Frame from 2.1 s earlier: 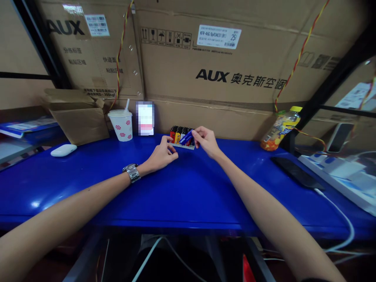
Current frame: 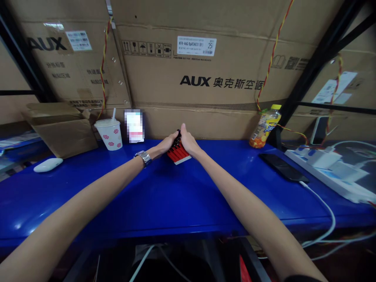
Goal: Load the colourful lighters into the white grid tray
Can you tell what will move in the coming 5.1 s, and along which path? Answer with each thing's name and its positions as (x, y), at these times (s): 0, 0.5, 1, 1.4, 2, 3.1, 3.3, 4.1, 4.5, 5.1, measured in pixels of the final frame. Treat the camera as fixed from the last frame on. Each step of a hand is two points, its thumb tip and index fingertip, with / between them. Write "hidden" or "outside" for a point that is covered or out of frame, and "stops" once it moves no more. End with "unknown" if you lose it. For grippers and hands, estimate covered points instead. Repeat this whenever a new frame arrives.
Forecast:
white grid tray: (183, 160) (182, 150) (191, 149) (192, 152) (209, 147) (196, 143) (193, 142) (183, 153) (179, 154) (183, 155)
bunch of colourful lighters: (177, 150) (172, 151) (183, 154) (185, 159) (182, 166) stops
left hand: (180, 132)/(185, 141) (171, 137)/(175, 142) unknown
right hand: (182, 123)/(175, 135) (183, 135)/(178, 142) (181, 136)/(182, 141) (182, 138)/(184, 143) (200, 133)/(201, 139) (197, 129)/(201, 129) (194, 131)/(202, 131) (185, 159)/(183, 147) (182, 159)/(179, 149) (200, 144)/(199, 145)

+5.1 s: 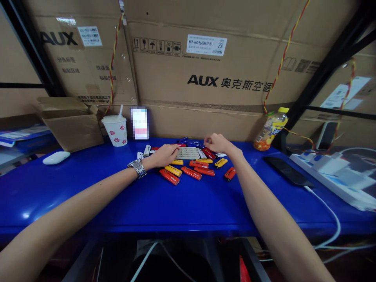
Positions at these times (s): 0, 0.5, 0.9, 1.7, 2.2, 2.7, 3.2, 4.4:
dark red lighter: (181, 146) (180, 145) (174, 139) (169, 146) (168, 143) (167, 142) (169, 144) (174, 143)
dark red lighter: (208, 153) (207, 149) (203, 139) (208, 136) (207, 136) (206, 136) (201, 137) (187, 144)
left hand: (178, 149)/(179, 152) (176, 146)/(175, 146) (171, 131)/(171, 136) (173, 134)/(173, 144) (176, 143)/(169, 147) (175, 146)/(170, 147) (171, 136)/(171, 143) (172, 144)/(175, 141)
right hand: (205, 144)/(203, 145) (209, 158)/(210, 156) (204, 141)/(205, 145) (199, 132)/(208, 142) (200, 135)/(207, 142) (199, 137)/(206, 143) (201, 128)/(197, 138) (183, 146)/(190, 143)

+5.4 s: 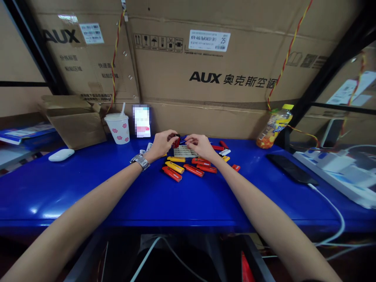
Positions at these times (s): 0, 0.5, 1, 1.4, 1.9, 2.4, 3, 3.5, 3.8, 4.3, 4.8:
dark red lighter: hidden hidden (163, 146) (163, 144) (162, 135) (160, 137) (162, 132) (160, 131) (160, 131) (161, 132) (164, 132)
dark red lighter: (217, 147) (217, 147) (217, 147) (217, 147) (217, 147) (217, 147) (213, 146) (215, 137) (216, 131) (213, 132) (209, 135)
left hand: (178, 137)/(178, 136) (171, 134)/(174, 132) (160, 146)/(159, 147) (162, 143)/(160, 141) (167, 133)/(163, 133) (162, 123)/(160, 128) (170, 132)/(167, 136) (169, 128)/(160, 137) (167, 133)/(160, 137) (167, 134)/(161, 138) (173, 134)/(165, 137)
right hand: (187, 144)/(184, 142) (192, 153)/(193, 153) (201, 163)/(203, 159) (198, 161)/(200, 159) (180, 161)/(185, 161) (218, 139)/(217, 137) (215, 150)/(213, 144) unknown

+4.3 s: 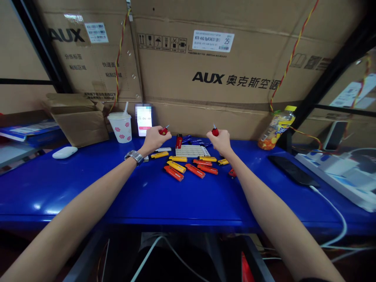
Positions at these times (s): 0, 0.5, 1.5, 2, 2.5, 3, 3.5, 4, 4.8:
dark red lighter: (163, 132) (167, 132) (178, 141) (178, 143) stops
dark red lighter: (215, 132) (212, 135) (205, 141) (193, 142) (183, 142) stops
dark red lighter: (225, 145) (225, 145) (225, 145) (225, 145) (225, 145) (225, 145) (223, 146) (220, 133) (207, 139)
left hand: (169, 134)/(163, 137) (175, 134)/(167, 137) (178, 142)/(180, 135) (181, 140)/(181, 140) (179, 140)/(182, 138) stops
right hand: (208, 132)/(215, 139) (204, 136)/(214, 141) (201, 133)/(200, 139) (188, 139)/(192, 139) (184, 144)/(182, 142) (199, 136)/(197, 131) (222, 144)/(226, 143) (215, 131)/(218, 134) (208, 128)/(207, 141)

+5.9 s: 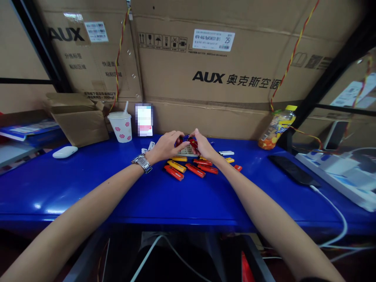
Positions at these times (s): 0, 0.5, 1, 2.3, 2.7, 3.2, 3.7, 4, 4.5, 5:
dark red lighter: (193, 143) (180, 146) stops
yellow lighter: hidden hidden hidden (172, 134) (165, 131) (168, 125) (166, 130) (166, 130) (172, 129) (176, 134)
yellow lighter: (208, 158) (208, 158) hidden (199, 136) (203, 138) (206, 134) (206, 133) (206, 134) (200, 135) (191, 141)
left hand: (187, 143)/(184, 139) (182, 144)/(181, 140) (180, 143)/(180, 140) (174, 137)/(175, 136) (172, 133)/(164, 134) (174, 126)/(167, 132) (165, 122)/(165, 133) (165, 122)/(165, 133) (170, 124)/(171, 136) (176, 134)/(174, 135)
right hand: (196, 129)/(188, 141) (196, 131)/(192, 134) (192, 135)/(189, 141) (196, 139)/(199, 140) (193, 136)/(208, 143) (197, 134)/(210, 141) (199, 134)/(207, 141) (198, 134)/(207, 141) (203, 127)/(195, 137) (189, 138)/(192, 139)

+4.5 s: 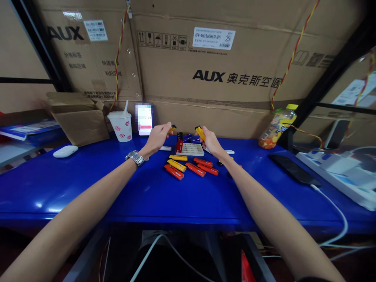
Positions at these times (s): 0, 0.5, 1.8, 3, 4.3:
yellow lighter: (172, 128) (176, 133) (179, 134) (184, 141) hidden
yellow lighter: (200, 134) (191, 140) (185, 139) stops
yellow lighter: (179, 157) (179, 157) (179, 157) (180, 157) (170, 131)
yellow lighter: (177, 165) (177, 165) (177, 165) (177, 165) (188, 140)
left hand: (170, 123)/(171, 135) (176, 133)/(174, 134) (180, 131)/(177, 133) (177, 158)/(173, 158) (170, 117)/(166, 124)
right hand: (203, 126)/(195, 136) (189, 137)/(192, 138) (188, 135)/(186, 134) (187, 135)/(188, 137) (187, 142)/(193, 145)

